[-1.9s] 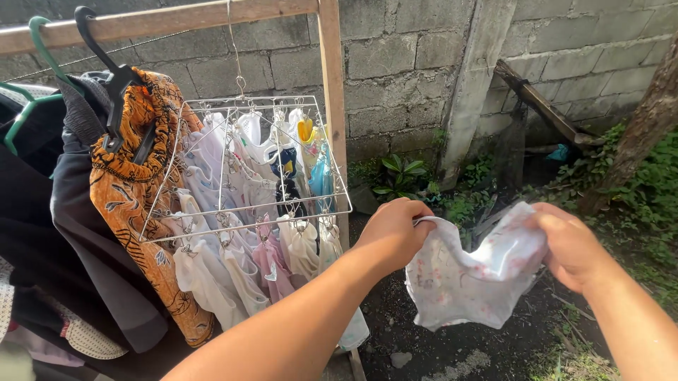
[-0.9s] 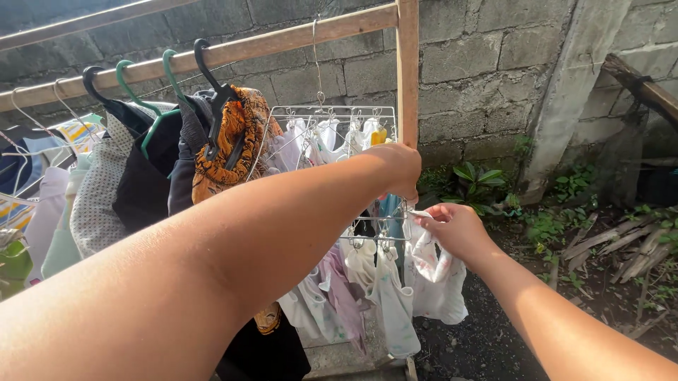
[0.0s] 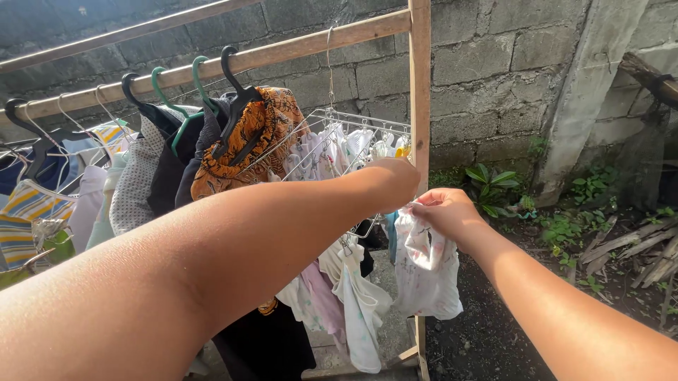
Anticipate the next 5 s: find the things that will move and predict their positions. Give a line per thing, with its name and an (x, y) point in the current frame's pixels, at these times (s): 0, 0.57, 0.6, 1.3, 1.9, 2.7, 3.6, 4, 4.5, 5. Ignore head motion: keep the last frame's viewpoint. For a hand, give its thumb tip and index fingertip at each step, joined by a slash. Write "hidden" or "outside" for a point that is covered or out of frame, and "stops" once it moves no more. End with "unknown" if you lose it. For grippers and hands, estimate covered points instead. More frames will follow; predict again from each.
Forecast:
white floral baby top: (427, 267) (421, 261) (421, 262) (480, 251) (423, 267) (425, 270) (431, 269) (429, 268) (415, 275) (446, 258)
left hand: (385, 201)/(389, 198) (390, 206)/(394, 200) (392, 207)/(395, 200) (393, 199)/(394, 199) (398, 210)/(389, 202) (398, 210)/(394, 207) (402, 206)/(404, 206) (397, 207)/(399, 205) (396, 213)/(384, 209) (369, 160)/(365, 154)
right hand: (411, 210)/(415, 209) (409, 207)/(416, 204) (410, 206)/(418, 203) (564, 246)/(554, 245) (436, 230)/(435, 226) (415, 224)/(415, 224) (434, 224)/(430, 220) (425, 218)/(422, 215) (420, 206)/(412, 209) (440, 196)/(434, 199)

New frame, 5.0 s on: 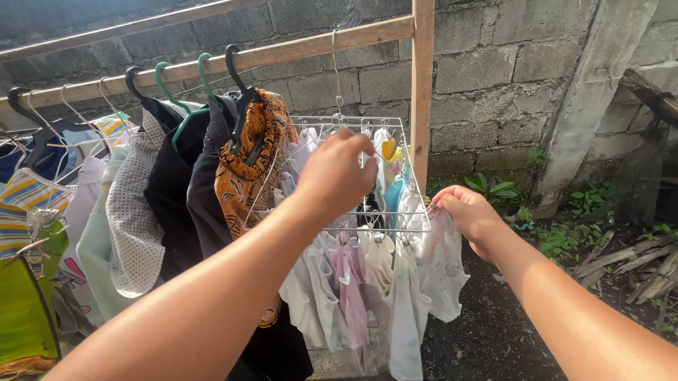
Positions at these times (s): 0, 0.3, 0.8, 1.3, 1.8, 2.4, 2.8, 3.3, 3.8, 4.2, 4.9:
white floral baby top: (442, 265) (421, 257) (421, 257) (421, 257) (421, 257) (421, 257) (421, 257) hidden hidden hidden hidden
metal clip hanger with small clothes: (341, 175) (346, 175) (338, 167) (333, 167) (340, 172) (320, 169) (312, 206) (319, 246) (365, 290) (428, 305) (382, 214)
left hand: (372, 162)/(369, 155) (294, 137)/(294, 134) (326, 85)/(321, 92) (312, 89)/(310, 103) (313, 97)/(313, 104) (296, 100)/(305, 107) (285, 143)/(292, 161) (304, 163)/(304, 188) (350, 187)/(346, 221) (399, 199)/(390, 239) (340, 84)/(346, 122)
right hand: (439, 202)/(434, 204) (426, 188)/(417, 186) (389, 189)/(383, 190) (396, 176)/(398, 184) (413, 148)/(410, 164) (365, 178)/(372, 183) (364, 197)/(371, 173) (402, 240)/(416, 250) (428, 251)/(444, 235) (503, 241)/(499, 223) (511, 216)/(503, 225)

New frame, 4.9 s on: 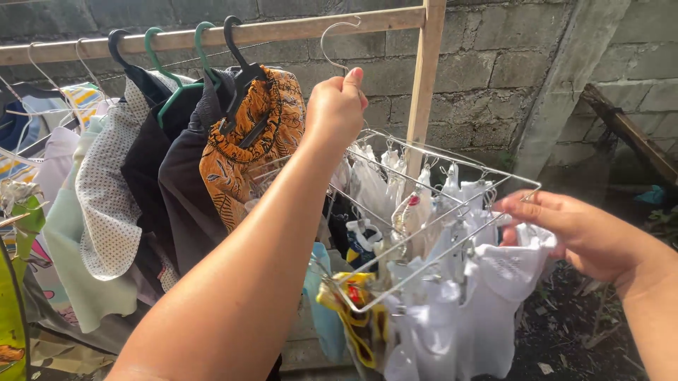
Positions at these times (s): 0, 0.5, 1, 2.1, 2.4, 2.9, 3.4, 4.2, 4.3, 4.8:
metal clip hanger with small clothes: (387, 201) (322, 169) (330, 162) (334, 165) (334, 165) (334, 165) (334, 165) (334, 164) stops
small white tank top: hidden (357, 197) (357, 197) (429, 296) (426, 310) (443, 303) (415, 276) (445, 283) (448, 281) (455, 283)
left hand: (358, 67)/(360, 107) (317, 55)/(314, 72) (328, 119)/(317, 126) (431, 274)/(390, 252) (411, 255)/(388, 251) (435, 271)/(418, 272) (435, 210)/(421, 211) (394, 199)/(387, 198) (397, 198)/(386, 196) (410, 208)/(388, 192)
right hand: (515, 205)/(504, 215) (392, 217)/(381, 252) (380, 246)/(376, 238) (421, 310)/(427, 306) (428, 331)/(418, 331) (452, 284)/(433, 291) (425, 239)/(428, 216) (420, 223)/(414, 214) (418, 226)/(417, 216) (426, 234)/(418, 231)

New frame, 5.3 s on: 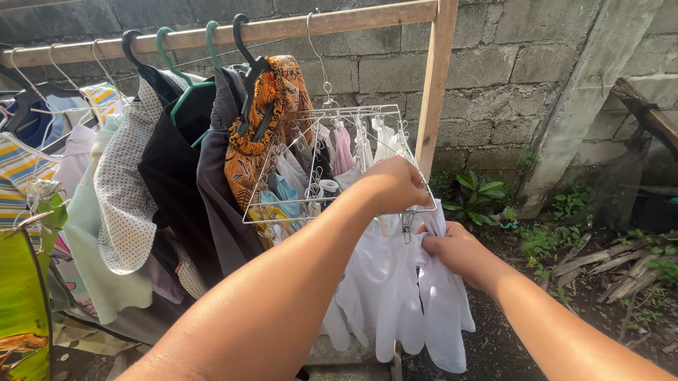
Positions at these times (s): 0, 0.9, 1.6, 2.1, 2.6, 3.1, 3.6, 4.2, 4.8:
small white tank top: (445, 291) (460, 294) (461, 268) (523, 218) (468, 264) (499, 267) (506, 257) (499, 250) (506, 283)
left hand: (429, 206)/(416, 195) (423, 196)/(416, 205) (498, 236)/(476, 189) (461, 251)/(462, 232) (509, 196)/(502, 168) (478, 256)/(467, 234) (473, 208)/(456, 200) (445, 222)/(435, 208) (488, 209)/(497, 189)
right hand: (425, 244)/(418, 237) (440, 252)/(437, 253) (475, 210)/(455, 208) (600, 137)/(568, 137) (555, 209)/(540, 181) (549, 208)/(551, 204) (599, 231)/(601, 227) (612, 235)/(626, 233) (513, 213)/(499, 188)

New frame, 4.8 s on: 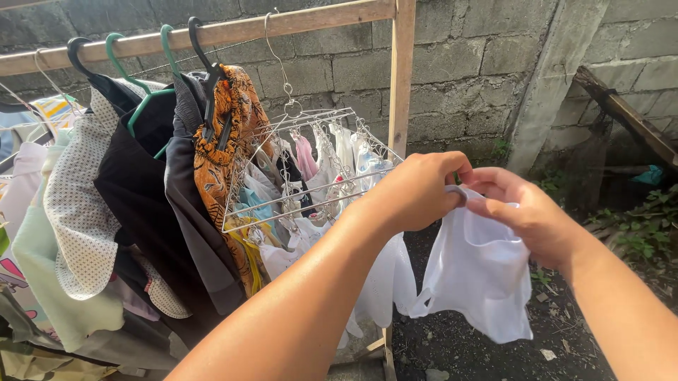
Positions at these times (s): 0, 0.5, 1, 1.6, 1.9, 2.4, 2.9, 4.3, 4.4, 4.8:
small white tank top: (479, 270) (463, 249) (474, 266) (429, 250) (425, 253) (424, 255) (414, 263) (443, 270) (441, 272) (427, 252)
left hand: (457, 200)/(464, 180) (438, 186)/(432, 173) (379, 189)/(388, 158) (384, 193)/(382, 186) (383, 189)/(378, 186) (382, 191)/(378, 185) (419, 186)/(388, 175) (392, 185)/(385, 188) (387, 185)/(383, 166) (394, 184)/(397, 173)
right hand: (482, 203)/(467, 180) (428, 216)/(433, 195) (451, 196)/(449, 203) (397, 211)/(397, 203) (394, 212)/(395, 207) (391, 208)/(394, 204) (380, 211)/(375, 199) (514, 244)/(508, 256) (507, 248)/(503, 261) (453, 213)/(453, 201)

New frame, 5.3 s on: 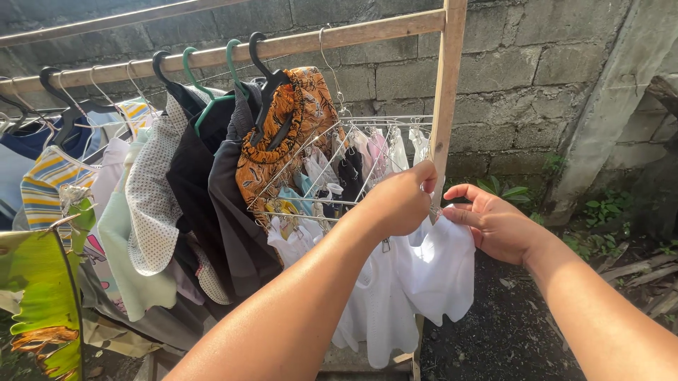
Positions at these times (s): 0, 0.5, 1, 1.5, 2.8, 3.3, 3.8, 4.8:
metal clip hanger with small clothes: (350, 169) (351, 170) (352, 170) (355, 169) (301, 181) (292, 183) (298, 177) (301, 174)
small white tank top: (443, 270) (451, 276) (444, 267) (440, 264) (349, 248) stops
small white tank top: (383, 298) (383, 298) (383, 298) (383, 298) (301, 351) (255, 357) (235, 355) (228, 362)
left hand: (422, 198)/(427, 189) (421, 201)/(426, 192) (423, 200)/(426, 192) (432, 199)/(430, 191) (388, 235)/(387, 234) (313, 223)/(328, 233) (330, 217)/(338, 223) (374, 286)/(376, 257)
right hand: (448, 209)/(445, 199) (449, 202)/(458, 196) (450, 204)/(457, 200) (446, 194)/(447, 190) (386, 282)/(395, 286) (336, 288)/(347, 280) (331, 265)/(334, 263) (446, 307)/(451, 263)

